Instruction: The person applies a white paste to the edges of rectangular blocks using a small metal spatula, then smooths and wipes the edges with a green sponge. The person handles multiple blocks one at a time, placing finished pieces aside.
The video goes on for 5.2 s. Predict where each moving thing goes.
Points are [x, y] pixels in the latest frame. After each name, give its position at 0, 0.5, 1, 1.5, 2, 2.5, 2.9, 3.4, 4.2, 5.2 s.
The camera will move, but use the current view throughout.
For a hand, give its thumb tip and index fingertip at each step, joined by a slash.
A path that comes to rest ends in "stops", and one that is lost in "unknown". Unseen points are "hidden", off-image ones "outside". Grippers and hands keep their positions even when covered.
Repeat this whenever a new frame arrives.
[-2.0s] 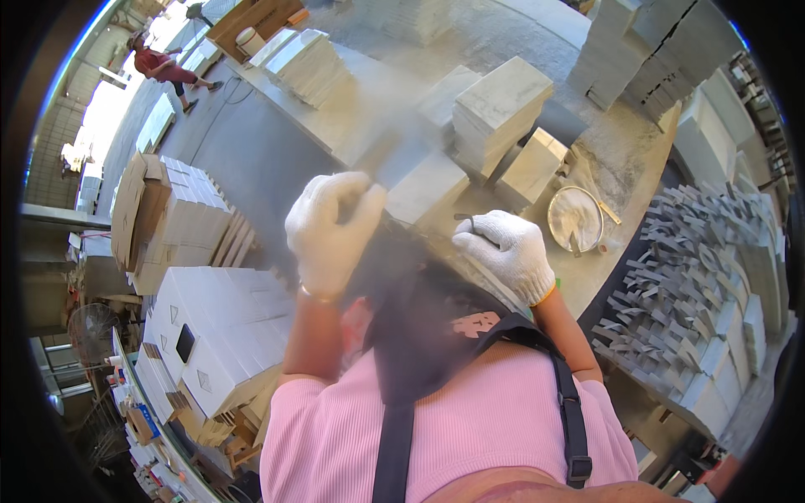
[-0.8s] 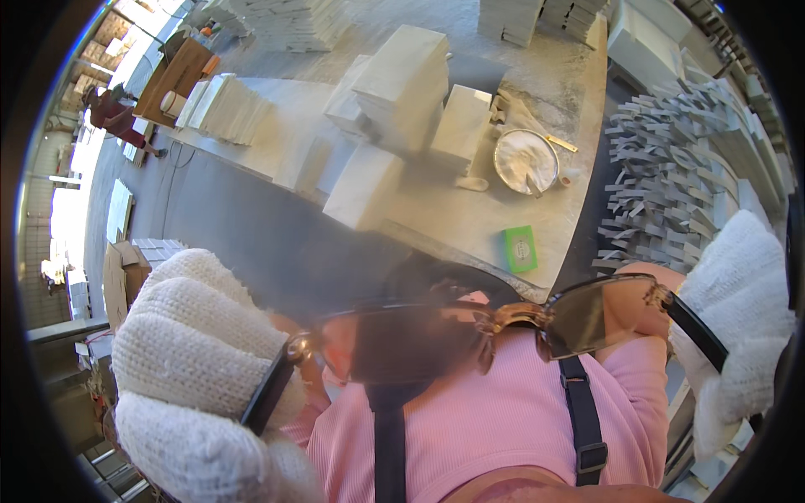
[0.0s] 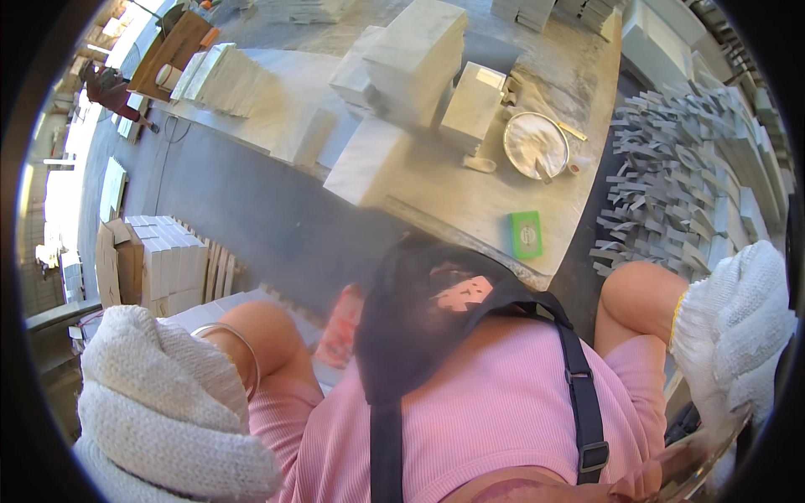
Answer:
white marble tile: [473, 101] [473, 101] [473, 101] [473, 101] [473, 101] [473, 101] [491, 116] [522, 183] [397, 171] [364, 154]
small dark scraper: hidden hidden hidden hidden [543, 169] [530, 176] [520, 181] [565, 184] [541, 170] [542, 170]
left hand: outside [154, 415]/[125, 402] [407, 191]/[406, 174] [436, 164]/[424, 137] [446, 154]/[437, 130] [447, 155]/[445, 134] [471, 155]/[472, 148] [516, 173]/[522, 162] [386, 147]/[391, 133] [394, 159]/[395, 143]
right hand: [742, 416]/[751, 394] [765, 291]/[765, 253] [456, 143]/[451, 114] [464, 122]/[464, 88] [462, 140]/[481, 94] [489, 138]/[505, 112] [510, 154]/[509, 146] [565, 160]/[566, 150] [545, 159]/[548, 143] [449, 129]/[451, 97]

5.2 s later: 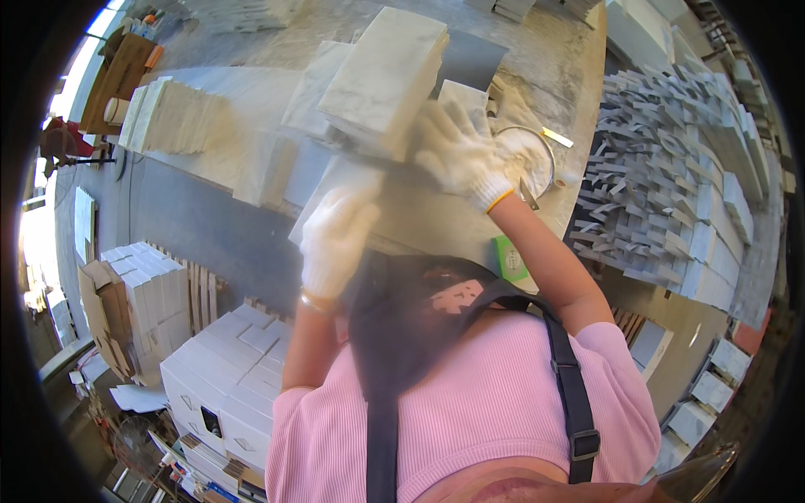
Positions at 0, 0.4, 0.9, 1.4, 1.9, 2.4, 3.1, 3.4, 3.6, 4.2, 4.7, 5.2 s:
white marble tile: [462, 107] [462, 107] [448, 134] [413, 225] [246, 170] [249, 162] stops
white marble tile: hidden hidden hidden [455, 128] [455, 128] [455, 128] [455, 128] [464, 139] [471, 178] [480, 210] [479, 225] [401, 229]
small dark scraper: [528, 197] hidden hidden hidden hidden hidden hidden hidden [490, 232] [502, 235] [513, 238] [442, 240]
left hand: [369, 212]/[368, 191] [400, 220]/[394, 189] [450, 179]/[417, 159] [367, 233]/[366, 210] [225, 192]/[226, 186] [234, 181]/[226, 181] [359, 227]/[364, 206] [392, 213]/[400, 198] [413, 187]/[429, 177] [450, 191]/[461, 183] [461, 217]/[472, 195] [342, 234]/[361, 204]
right hand: [425, 155]/[425, 117] [470, 156]/[469, 129] [484, 130]/[482, 106] [525, 171]/[518, 143] [491, 142]/[491, 117] [433, 151]/[436, 114] [475, 167]/[470, 168] [479, 170]/[473, 174] [493, 209]/[485, 210] [488, 252]/[526, 188] [514, 212]/[502, 188] [431, 203]/[426, 205]

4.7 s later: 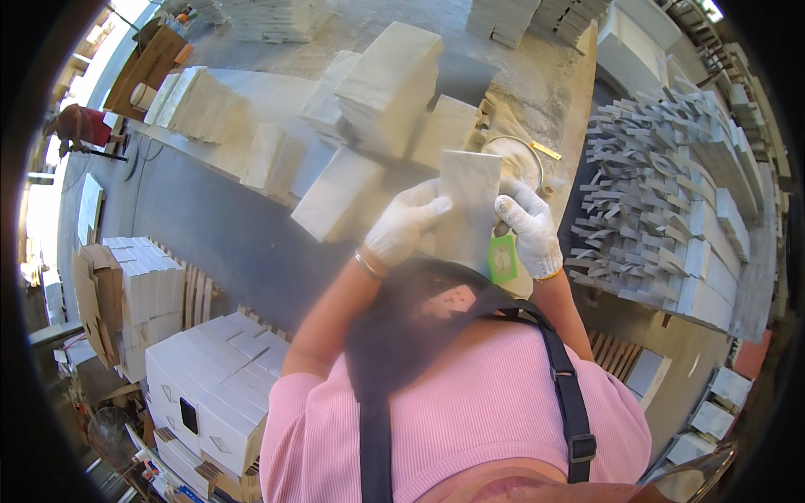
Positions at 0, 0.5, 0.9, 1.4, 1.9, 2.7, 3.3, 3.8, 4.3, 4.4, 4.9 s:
white marble tile: [467, 207] [388, 214] [361, 206] [342, 184] [354, 173] stops
small dark scraper: [501, 228] [433, 223] [408, 221] [405, 190] [426, 187] hidden hidden hidden hidden hidden hidden
left hand: [450, 198]/[462, 185] [342, 210]/[362, 190] [270, 246]/[267, 227] [371, 219]/[322, 167] [360, 204]/[335, 159] [373, 181]/[345, 141] [379, 175]/[345, 138] stops
right hand: [500, 200]/[491, 183] [424, 186]/[420, 191] [396, 188]/[395, 186] [383, 159]/[387, 165] [411, 157]/[417, 170] [476, 136]/[479, 122] [471, 133]/[475, 117] [469, 144]/[475, 127] [479, 139]/[481, 124] [480, 137]/[481, 123] [470, 145]/[474, 128]

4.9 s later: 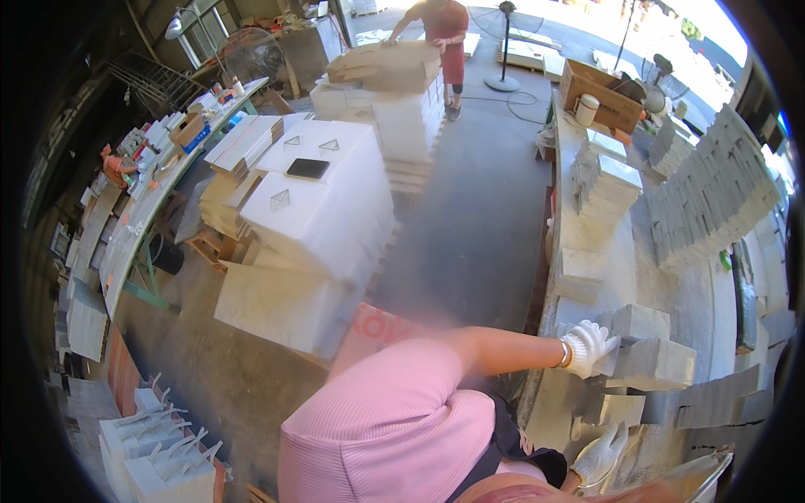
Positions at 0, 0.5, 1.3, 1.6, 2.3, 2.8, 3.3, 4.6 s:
left hand: [591, 371]/[612, 339] [591, 370]/[613, 340] [590, 373]/[615, 337] [593, 372]/[612, 340] [593, 371]/[610, 342] [593, 369]/[613, 341] [589, 370]/[615, 328] [426, 147]/[409, 155]
right hand: [616, 427]/[624, 425] [616, 434]/[622, 430] [619, 405]/[637, 400] [635, 393]/[652, 390] [623, 395]/[644, 396] [626, 396]/[647, 395] [630, 408]/[646, 405] [497, 112]/[497, 112]

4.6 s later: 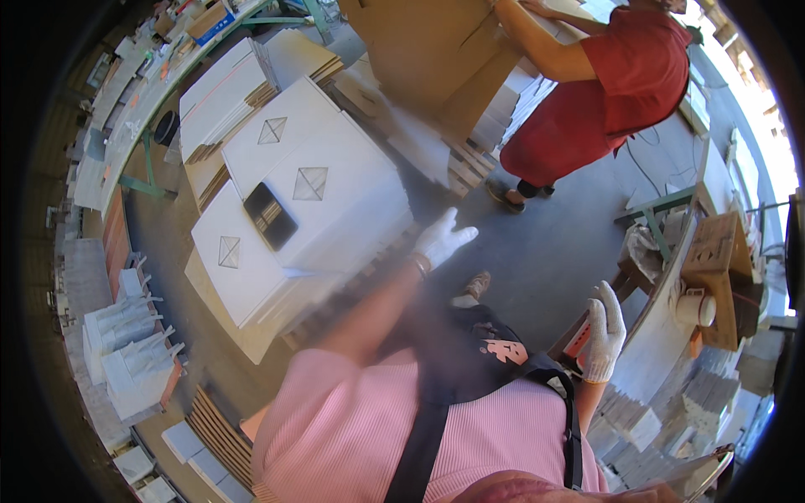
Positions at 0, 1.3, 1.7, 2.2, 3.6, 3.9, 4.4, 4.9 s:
flat brown cardboard sheets: [428, 57] [428, 57] [446, 37] [445, 58] [462, 88] [463, 103] [490, 78] [502, 41]
left hand: [473, 233]/[449, 211] [363, 144]/[333, 155] [363, 149]/[353, 156] [394, 141]/[390, 146] [425, 91]/[399, 86] [445, 77]/[416, 76] [475, 63]/[453, 54] [461, 56]/[446, 65]
right hand: [597, 303]/[602, 287] [517, 106]/[515, 88] [542, 59]/[535, 63] [539, 65]/[535, 68] [530, 72]/[525, 75] [522, 101]/[519, 99] [570, 65]/[558, 55] [564, 47]/[561, 44]

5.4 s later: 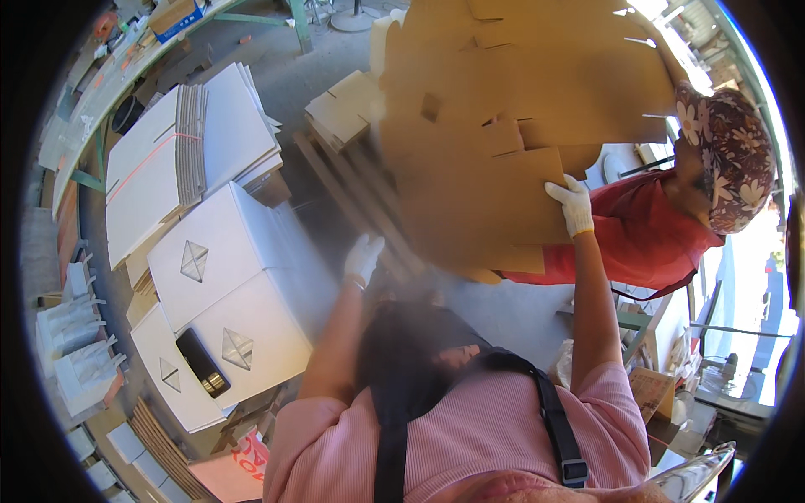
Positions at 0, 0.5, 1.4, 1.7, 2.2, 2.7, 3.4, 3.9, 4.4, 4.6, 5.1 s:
flat brown cardboard sheets: [472, 176] [421, 182] [415, 156] [423, 166] [423, 166] [423, 166] [423, 166] [423, 166] [423, 166] [423, 166] hidden
left hand: [383, 240]/[367, 236] [381, 253]/[363, 253] [385, 260]/[370, 256] [396, 255]/[382, 248] [407, 277]/[396, 263] [431, 319]/[414, 298] [425, 335]/[416, 320] [428, 346]/[424, 320] [458, 454]/[466, 438] [442, 494]/[451, 484] outside
right hand: [549, 185]/[546, 175] [463, 163]/[468, 159] [474, 185]/[473, 169] [472, 276]/[474, 261] [489, 337]/[495, 323] [493, 383]/[502, 369] [458, 441]/[466, 432] [440, 466]/[452, 460] outside outside outside

